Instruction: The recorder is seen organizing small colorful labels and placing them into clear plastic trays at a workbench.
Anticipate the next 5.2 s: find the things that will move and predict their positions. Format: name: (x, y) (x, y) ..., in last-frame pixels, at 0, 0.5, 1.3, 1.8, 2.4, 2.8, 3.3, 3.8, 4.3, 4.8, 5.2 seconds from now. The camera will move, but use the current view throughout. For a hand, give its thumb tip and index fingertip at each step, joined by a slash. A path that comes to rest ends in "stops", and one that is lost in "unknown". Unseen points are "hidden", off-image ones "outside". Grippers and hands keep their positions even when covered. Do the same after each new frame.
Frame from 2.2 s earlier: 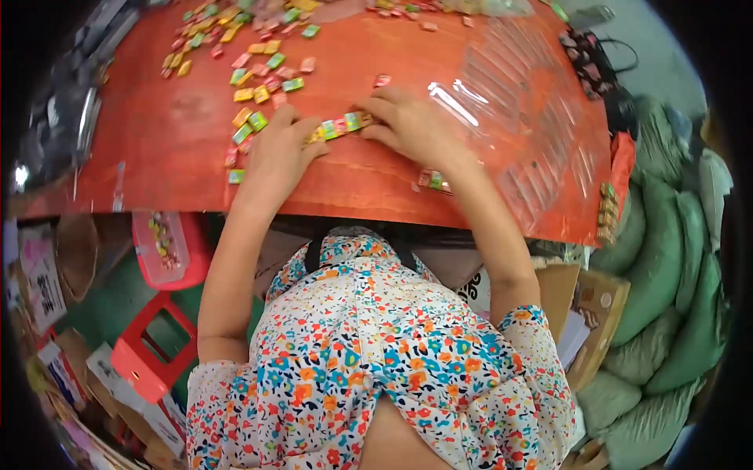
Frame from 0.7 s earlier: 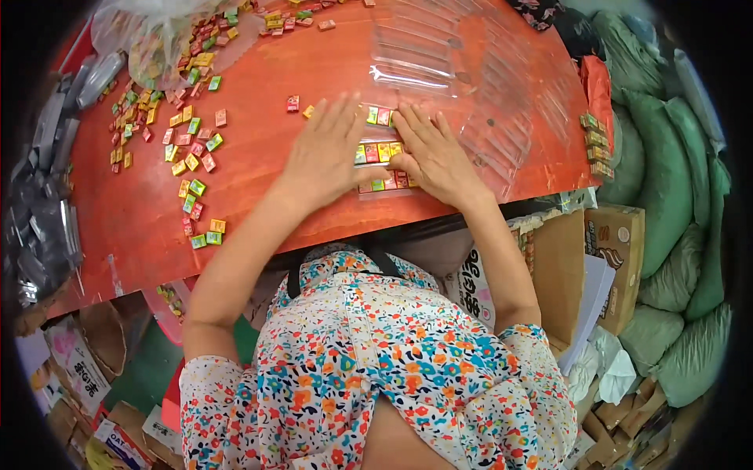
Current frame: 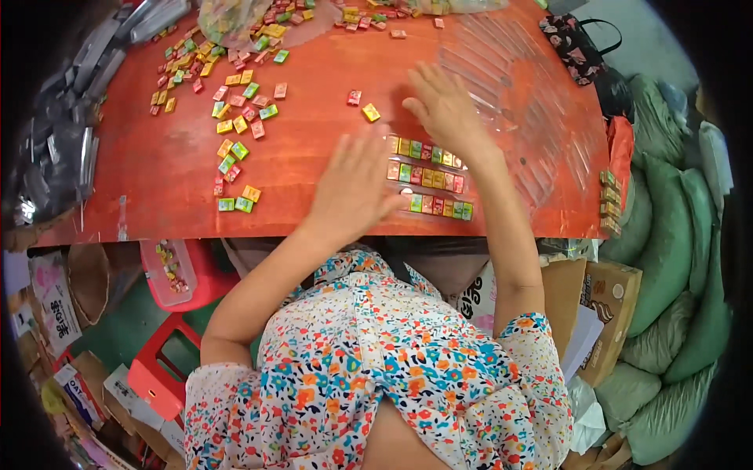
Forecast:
clear plastic tray: (455, 100) (466, 99) (403, 94) stops
green candy packet: hidden hidden hidden (232, 182) (253, 190) stops
yellow candy packet: hidden hidden hidden (257, 171) (257, 171) (257, 171) (261, 162) (265, 187) stops
pink candy packet: hidden hidden hidden (289, 146) (283, 165) (279, 182) (282, 179) (286, 180) (289, 181) (290, 172) (278, 179)
green candy packet: hidden hidden hidden hidden hidden (229, 183) (234, 181) (238, 206) (205, 176) (195, 169) (195, 169)
left hand: (422, 206)/(408, 140) (378, 138)/(368, 97) (284, 188)/(238, 150) (256, 185)/(225, 152) (265, 195)/(245, 180) (255, 209)/(241, 194) (239, 187)/(232, 172) (250, 209)/(231, 198) (233, 187)/(211, 181) (224, 181)/(219, 167) (242, 202)/(244, 187)
right hand: (398, 106)/(400, 74) (432, 94)/(447, 68) (265, 117)/(253, 85) (311, 125)/(297, 104) (295, 160)/(285, 145) (281, 184)/(265, 175) (270, 163)/(254, 154) (274, 187)/(263, 171) (291, 190)/(280, 170) (296, 179)/(289, 163) (287, 173)/(275, 158)

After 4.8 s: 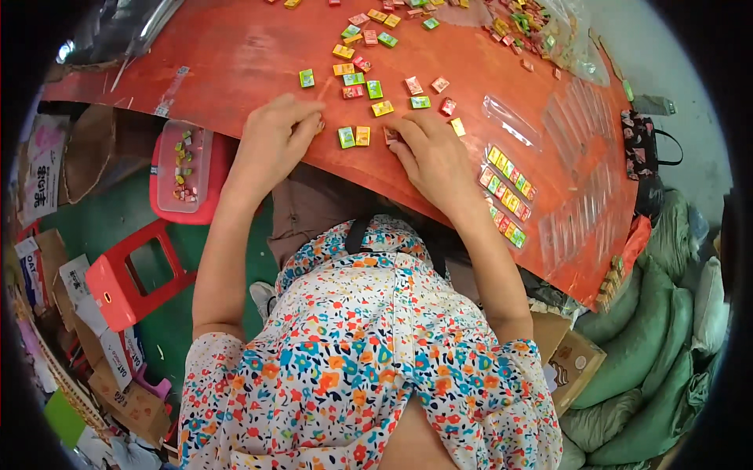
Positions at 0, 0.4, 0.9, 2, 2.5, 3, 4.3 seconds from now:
green candy packet: (346, 137) (348, 139) (349, 140) (348, 139) (348, 138) (348, 138) (325, 141)
yellow candy packet: (362, 136) (362, 136) (362, 136) (362, 137) (361, 137) (361, 137) (339, 138)
pink candy packet: (391, 135) (376, 136) stops
yellow candy packet: (382, 108) (378, 109) (390, 134) (389, 137) (385, 137) hidden (389, 136)
green candy packet: (374, 89) (374, 89) (374, 89) (402, 138) (398, 138) hidden (402, 140)
red candy packet: hidden hidden hidden (333, 139) (346, 137) (360, 135) (360, 135)
left hand: (325, 108)/(324, 92) (328, 139)/(336, 124) (351, 139)/(347, 110) (326, 147)/(308, 127) (361, 115)/(351, 92) (334, 157)/(329, 118) (335, 155)/(328, 117)
right hand: (395, 144)/(396, 126) (389, 135)/(384, 114) (396, 142)/(395, 120) (407, 148)/(404, 125) (418, 134)/(417, 111) (390, 137)/(392, 114) (367, 147)/(365, 115)

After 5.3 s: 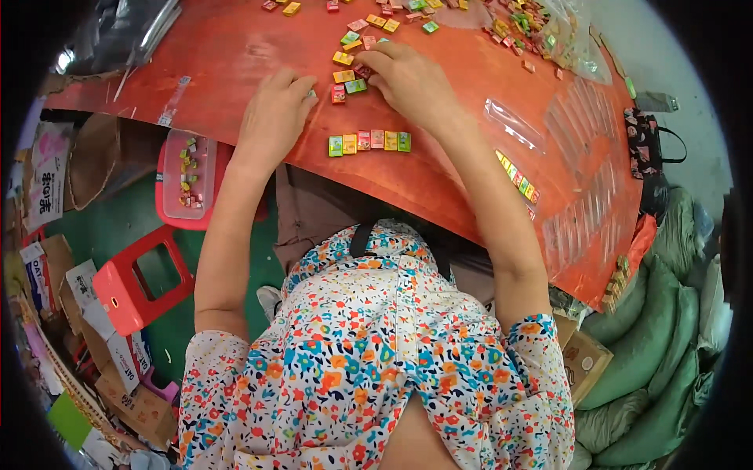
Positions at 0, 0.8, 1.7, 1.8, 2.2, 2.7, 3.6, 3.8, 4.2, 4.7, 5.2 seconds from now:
clear plastic tray: (511, 226) (511, 226) (511, 226) (511, 226) (511, 226) (511, 226) (512, 205) (507, 206) (523, 186) (528, 138) (501, 117)
clear plastic tray: (510, 199) (510, 199) (510, 199) (510, 199) (510, 199) (510, 199) (504, 206) (498, 208) (515, 188) (520, 141) (491, 119)
clear plastic tray: (516, 176) (516, 176) (516, 176) (516, 176) (516, 176) (516, 176) (516, 176) (516, 176) (507, 189) (511, 142) (481, 119)
clear plastic tray: (515, 126) (515, 126) (520, 126) (521, 129) (517, 125) (512, 121) (523, 137) (523, 137) (523, 137) (517, 149) (489, 129)
green candy packet: (335, 146) (333, 151) (494, 110) (497, 113) hidden hidden (510, 123) (510, 123) (510, 123) hidden hidden
yellow candy packet: (349, 143) (347, 150) (501, 116) (504, 120) (502, 118) (507, 121) (517, 130) (517, 130) (517, 130) hidden hidden
pink candy packet: (378, 139) (372, 145) (515, 127) hidden hidden hidden (529, 142) (529, 142) (529, 142) hidden hidden
yellow candy packet: (391, 141) hidden (522, 133) hidden hidden hidden (535, 148) (535, 148) (535, 148) hidden hidden
green candy packet: (404, 142) hidden (530, 139) hidden hidden hidden (542, 155) (542, 155) (542, 155) hidden hidden
green candy packet: (311, 94) (330, 156) hidden hidden hidden hidden (506, 119) (506, 119) (506, 119) hidden hidden
red candy packet: (364, 141) (359, 147) (509, 122) (511, 126) hidden hidden (524, 136) (524, 136) (524, 136) hidden hidden
left hand: (307, 97)/(309, 78) (346, 157)/(347, 131) (477, 130)/(488, 97) (477, 145)/(492, 98) (480, 158)/(491, 99) (479, 155)/(488, 99) (477, 177)/(464, 165) (473, 172)/(462, 156) (495, 154)/(476, 141) (495, 123)/(475, 102) (474, 84)/(462, 82)
right hand: (368, 76)/(359, 59) (385, 152)/(388, 130) (523, 144)/(532, 125) (512, 144)/(524, 119) (489, 151)/(504, 115) (491, 146)/(500, 113) (521, 216)/(529, 208) (521, 213)/(534, 206) (534, 194)/(539, 190) (532, 165)/(540, 156) (517, 134)/(506, 145)

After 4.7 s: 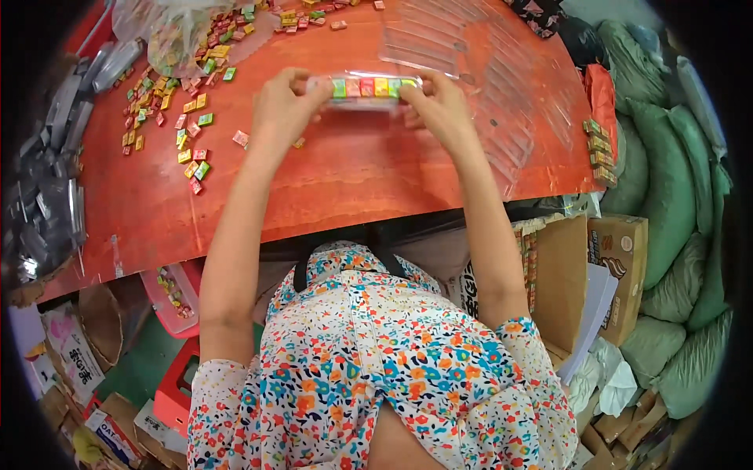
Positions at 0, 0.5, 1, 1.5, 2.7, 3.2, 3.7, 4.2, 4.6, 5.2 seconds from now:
clear plastic tray: (366, 88) (333, 88) (488, 145) (537, 295) (504, 310) (500, 310) hidden hidden hidden hidden
clear plastic tray: (366, 95) (331, 95) (482, 149) (534, 296) (500, 311) (498, 311) hidden hidden hidden hidden
clear plastic tray: (366, 101) (329, 100) (474, 151) (530, 296) (497, 312) (495, 312) hidden hidden hidden hidden
clear plastic tray: (366, 106) (340, 106) (497, 167) (532, 298) (499, 313) (496, 313) hidden hidden hidden hidden
left hand: (333, 99)/(315, 92) (307, 77)/(304, 81) (437, 122)/(434, 115) (457, 267)/(457, 252) (442, 255)/(431, 259) (442, 256)/(430, 259) (450, 262)/(438, 264) (447, 239)/(448, 221) (249, 139)/(210, 104) (318, 152)/(297, 99)
right hand: (408, 104)/(419, 88) (378, 86)/(380, 103) (498, 152)/(494, 137) (543, 299)/(541, 295) (509, 317)/(507, 316) (505, 319)/(505, 317) (504, 318)/(501, 319) (554, 279)/(561, 280) (426, 156)/(423, 121) (459, 150)/(477, 115)

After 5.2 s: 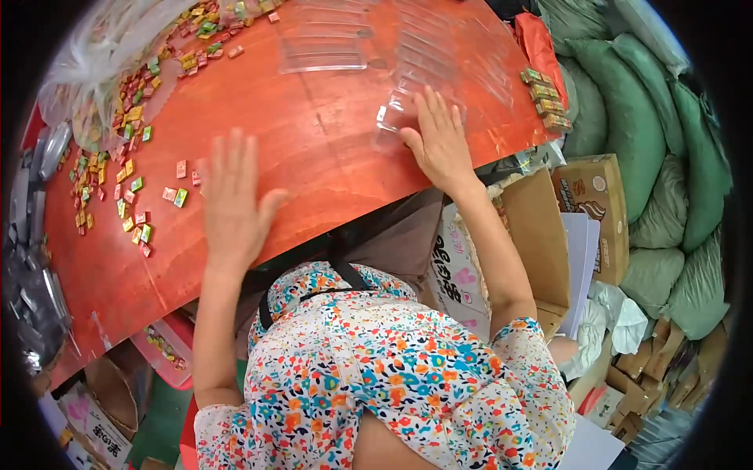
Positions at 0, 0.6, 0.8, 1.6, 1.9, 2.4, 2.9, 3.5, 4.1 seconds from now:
set of clear plastic trays: (418, 121) (365, 138) (291, 138) (193, 193) stops
green candy packet: hidden hidden (152, 237) (152, 237) (161, 248) (178, 243) stops
yellow candy packet: hidden hidden hidden (156, 242) (156, 242) (156, 242) hidden hidden (169, 256)
red candy packet: hidden hidden (157, 216) (157, 216) (157, 216) (154, 227) (165, 217) (188, 229) (187, 229)
left hand: (243, 188)/(206, 144) (244, 210)/(213, 172) (187, 232)/(152, 210) (171, 261)/(139, 244) (172, 264)/(157, 252) (176, 259)/(158, 262) (158, 241)/(151, 244) (177, 254)/(167, 252) (180, 257)/(162, 245)
right hand: (384, 141)/(394, 99) (343, 148)/(353, 107) (292, 144)/(298, 101) (191, 174)/(176, 157) (187, 227)/(180, 214) (178, 237)/(163, 226) (167, 219)/(151, 216) (198, 227)/(177, 217) (193, 219)/(176, 203)

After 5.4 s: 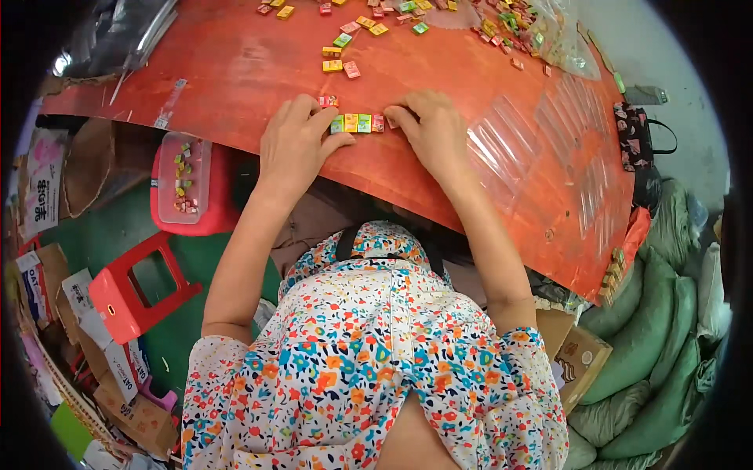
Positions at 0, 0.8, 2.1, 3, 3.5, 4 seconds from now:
set of clear plastic trays: (502, 145) (502, 145) (502, 145) (502, 155) (497, 154) (491, 156)
green candy packet: (364, 122) (359, 121) (332, 128) (507, 115) hidden hidden
red candy packet: (378, 123) (372, 125) (345, 128) (512, 124) hidden hidden
left hand: (346, 137)/(331, 113) (373, 141)/(368, 107) (350, 134)/(350, 101) (499, 115)/(504, 102) (490, 157)/(506, 104) (493, 159)/(503, 100)
right hand: (393, 109)/(398, 103) (407, 130)/(410, 109) (391, 141)/(392, 116) (517, 141)/(526, 127) (501, 148)/(518, 122) (514, 125)/(524, 108)

